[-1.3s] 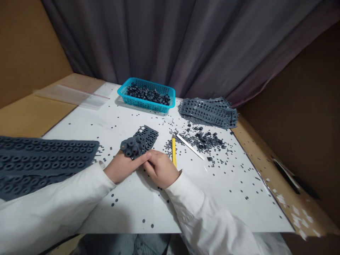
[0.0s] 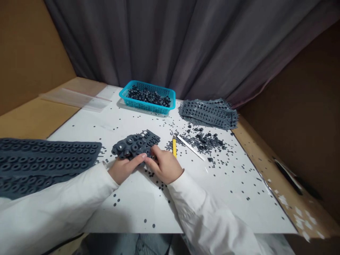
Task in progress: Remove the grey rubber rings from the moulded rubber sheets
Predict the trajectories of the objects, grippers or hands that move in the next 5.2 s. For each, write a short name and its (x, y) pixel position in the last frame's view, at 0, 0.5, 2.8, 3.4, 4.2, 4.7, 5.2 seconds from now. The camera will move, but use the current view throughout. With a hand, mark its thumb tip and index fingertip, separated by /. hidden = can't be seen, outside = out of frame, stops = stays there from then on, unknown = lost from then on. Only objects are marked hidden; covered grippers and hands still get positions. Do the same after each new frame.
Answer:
grey moulded rubber ring sheet: (136, 145) (139, 141) (142, 151) (139, 149) (135, 134) (130, 131) (127, 136)
right hand: (145, 158)/(150, 158) (148, 151)/(146, 160) unknown

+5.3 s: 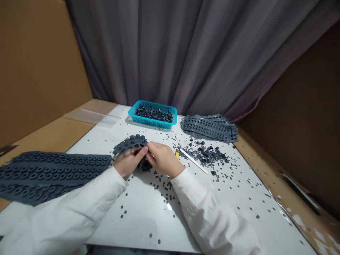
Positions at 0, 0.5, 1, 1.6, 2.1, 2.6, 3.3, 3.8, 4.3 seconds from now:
grey moulded rubber ring sheet: (136, 147) (139, 154) (145, 154) (141, 162) (137, 157) (145, 156) (147, 162) (146, 156) (148, 151)
left hand: (148, 149)/(145, 153) (146, 146)/(145, 157) (141, 139)/(136, 150) (146, 149)/(149, 153) (133, 140)/(137, 139) (151, 153)/(152, 155) (149, 149)/(150, 152) (142, 139)/(145, 138) (152, 151)/(153, 147)
right hand: (145, 152)/(148, 156) (141, 155)/(146, 157) (147, 147)/(148, 156) (150, 145)/(159, 153) (165, 130)/(164, 142) (148, 148)/(151, 145) (150, 143)/(155, 153) (170, 127)/(167, 133) (158, 136)/(163, 142)

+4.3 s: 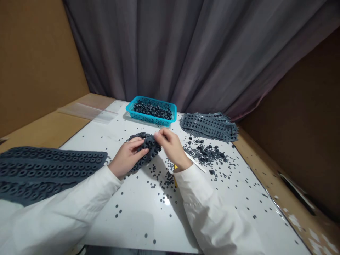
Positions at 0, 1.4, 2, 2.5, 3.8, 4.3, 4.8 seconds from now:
grey moulded rubber ring sheet: (146, 149) (152, 154) (149, 154) (150, 158) (149, 162) (145, 174) (146, 155)
left hand: (150, 149)/(151, 145) (153, 151)/(153, 147) (150, 149)/(151, 146) (148, 147)/(145, 151) (150, 153)/(151, 151) (145, 156)/(136, 170) (145, 144)/(147, 147)
right hand: (156, 133)/(161, 140) (177, 128)/(179, 130) (150, 138)/(152, 138) (152, 136)/(153, 145) (149, 146)/(154, 151) (178, 113)/(180, 122) (163, 103)/(161, 105)

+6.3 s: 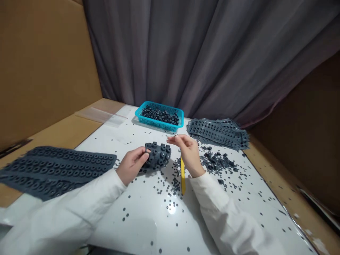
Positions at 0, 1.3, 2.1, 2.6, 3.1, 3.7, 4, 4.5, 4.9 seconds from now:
grey moulded rubber ring sheet: (156, 157) (157, 166) (154, 161) (157, 166) (157, 161) (158, 168) (161, 168) (157, 163) (158, 163)
left hand: (148, 158)/(150, 162) (157, 170)/(158, 180) (149, 154)/(153, 158) (154, 158)/(153, 166) (152, 157)/(152, 163) (155, 162)/(152, 173) (153, 163)/(150, 175) (152, 159)/(155, 162) (152, 159)/(157, 163)
right hand: (178, 135)/(175, 139) (170, 142)/(168, 144) (154, 135)/(152, 131) (158, 148)/(156, 152) (161, 147)/(157, 144) (157, 162)/(150, 160) (169, 136)/(166, 140) (175, 111)/(174, 112) (174, 111)/(173, 115)

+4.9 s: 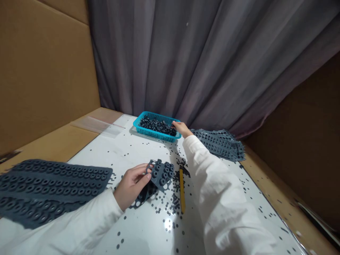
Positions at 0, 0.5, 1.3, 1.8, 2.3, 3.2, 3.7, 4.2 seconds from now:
grey moulded rubber ring sheet: (157, 177) (156, 177) (161, 179) (148, 183) (150, 179) (148, 183) (148, 184) (153, 181)
left hand: (151, 173)/(155, 177) (150, 173)/(155, 175) (150, 181)/(154, 184) (149, 176)/(151, 180) (146, 169)/(144, 171) (144, 180)/(145, 184) (143, 179)/(142, 181) (145, 182)/(146, 189)
right hand: (172, 121)/(171, 125) (172, 128)/(171, 128) (173, 131)/(171, 128) (149, 183)/(157, 181) (167, 153)/(168, 164) (159, 169)/(158, 180) (169, 163)/(157, 160) (196, 169)/(194, 169)

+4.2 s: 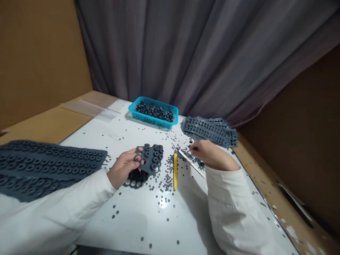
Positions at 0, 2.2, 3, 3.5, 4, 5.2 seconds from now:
grey moulded rubber ring sheet: (147, 162) hidden (145, 160) (141, 171) (140, 166) (138, 178)
right hand: (189, 152)/(188, 152) (169, 134)/(167, 147) (157, 146)/(155, 146) (143, 164)/(150, 170) (164, 138)/(166, 148) (143, 161)/(146, 169)

